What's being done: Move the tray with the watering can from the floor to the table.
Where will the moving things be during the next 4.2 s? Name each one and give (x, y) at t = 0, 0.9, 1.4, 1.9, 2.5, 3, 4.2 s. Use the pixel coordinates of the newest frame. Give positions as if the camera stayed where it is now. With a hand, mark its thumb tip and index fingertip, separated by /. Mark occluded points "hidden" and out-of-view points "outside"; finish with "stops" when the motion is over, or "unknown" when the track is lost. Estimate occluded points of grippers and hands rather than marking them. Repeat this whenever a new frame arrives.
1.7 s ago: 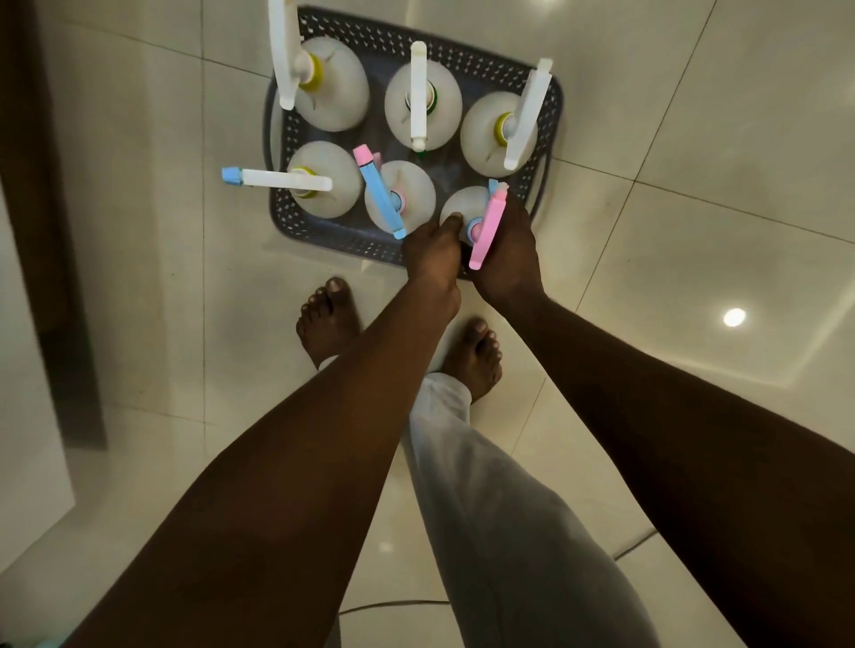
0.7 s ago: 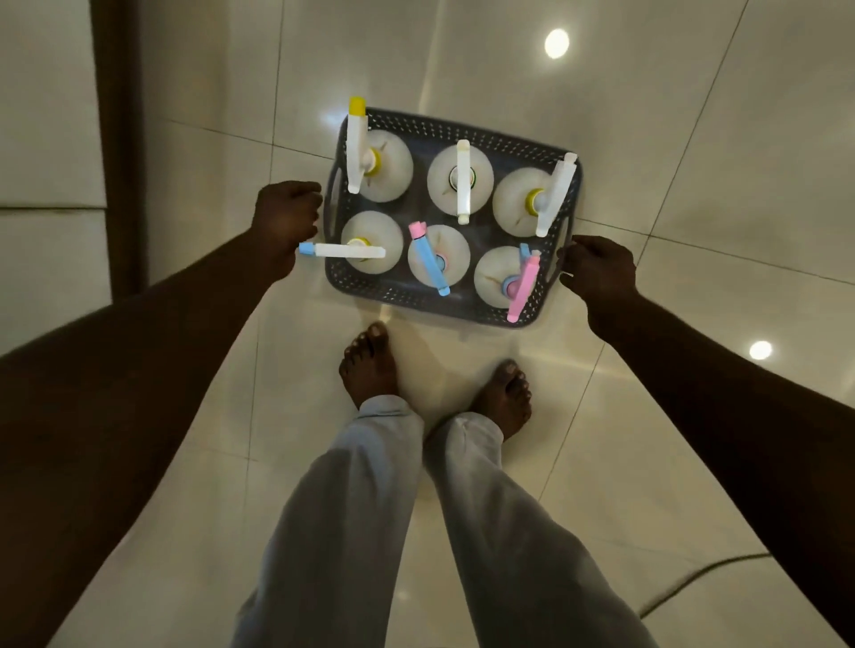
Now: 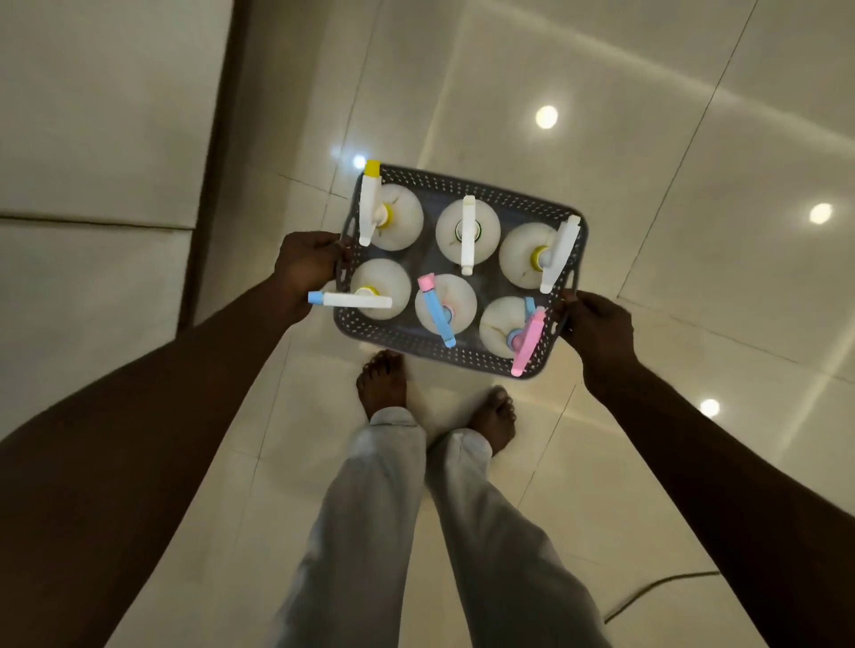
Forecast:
grey perforated plastic tray: (458, 271) outside outside outside outside outside outside
spray bottle with pink head: (512, 330) outside hidden outside outside outside outside
left hand: (342, 250)/(349, 250) outside outside outside outside outside outside

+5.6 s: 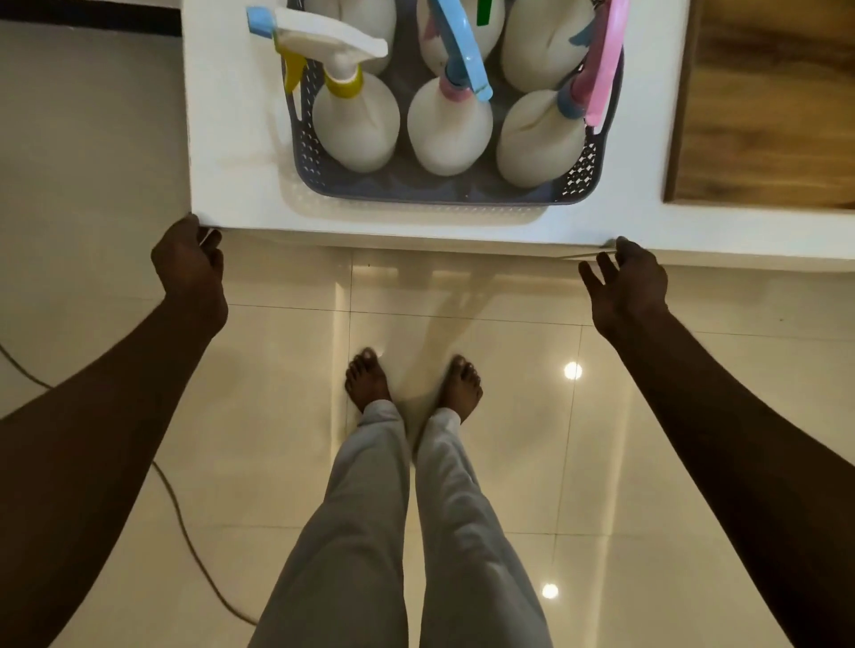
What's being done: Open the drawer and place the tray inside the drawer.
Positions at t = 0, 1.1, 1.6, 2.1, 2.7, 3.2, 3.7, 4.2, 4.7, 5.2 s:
grey perforated plastic tray: (452, 94) (452, 94) (452, 94) (452, 94) (455, 83) (432, 238) (413, 385) (422, 348) (423, 333) (419, 329)
white drawer: (412, 244) (423, 338) (419, 356) (419, 364) stops
spray bottle with pink head: (550, 127) (550, 127) (550, 127) (550, 127) (551, 133) (533, 299) (501, 438) (483, 388) (476, 368) (472, 363)
left hand: (200, 219)/(207, 214) (221, 417)/(212, 402) (222, 453)/(217, 437) (200, 69)/(207, 52) (278, 61)/(294, 48) (245, 226)/(255, 211) (253, 378)/(267, 364) (311, 344)/(318, 333) (327, 335)/(330, 327) (332, 327)/(336, 325)
right hand: (608, 243)/(609, 240) (593, 421)/(606, 412) (590, 453)/(604, 448) (685, 153)/(680, 140) (618, 73)/(607, 74) (614, 245)/(593, 233) (571, 392)/(559, 374) (535, 356)/(525, 347) (519, 340)/(515, 333) (510, 335)/(509, 327)

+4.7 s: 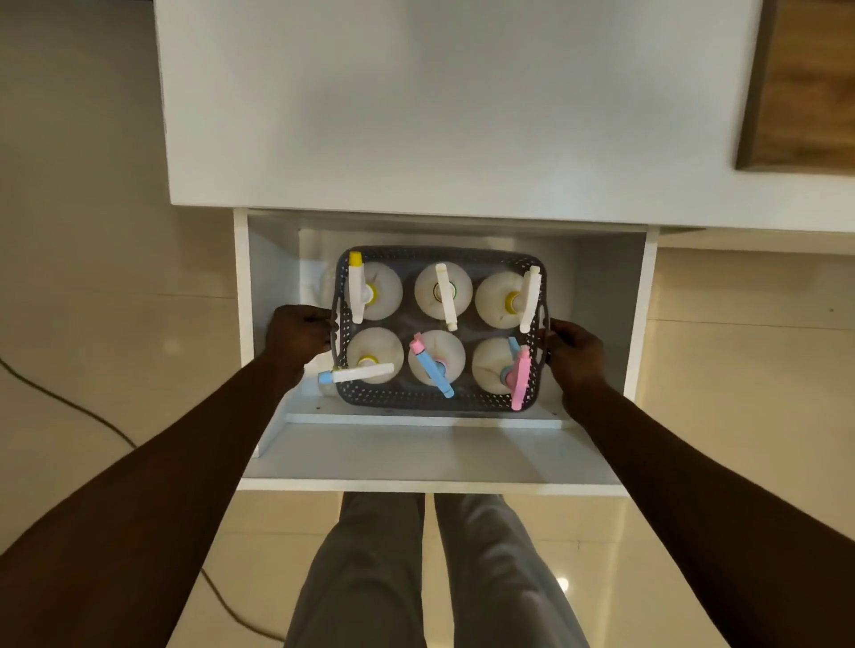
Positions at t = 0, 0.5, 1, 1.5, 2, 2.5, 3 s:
white drawer: (438, 358) (438, 358) (438, 358) (438, 358) (438, 352) (445, 303) (446, 252)
left hand: (331, 331)/(335, 323) (337, 323)/(341, 320) (328, 332)/(331, 325) (218, 489)/(198, 478) (228, 468)/(224, 456) (202, 360)/(211, 360) (181, 259)/(210, 271)
right hand: (549, 335)/(543, 327) (537, 330)/(534, 320) (537, 336)/(534, 322) (634, 479)/(650, 462) (635, 463)/(646, 454) (657, 372)/(655, 373) (705, 279)/(679, 288)

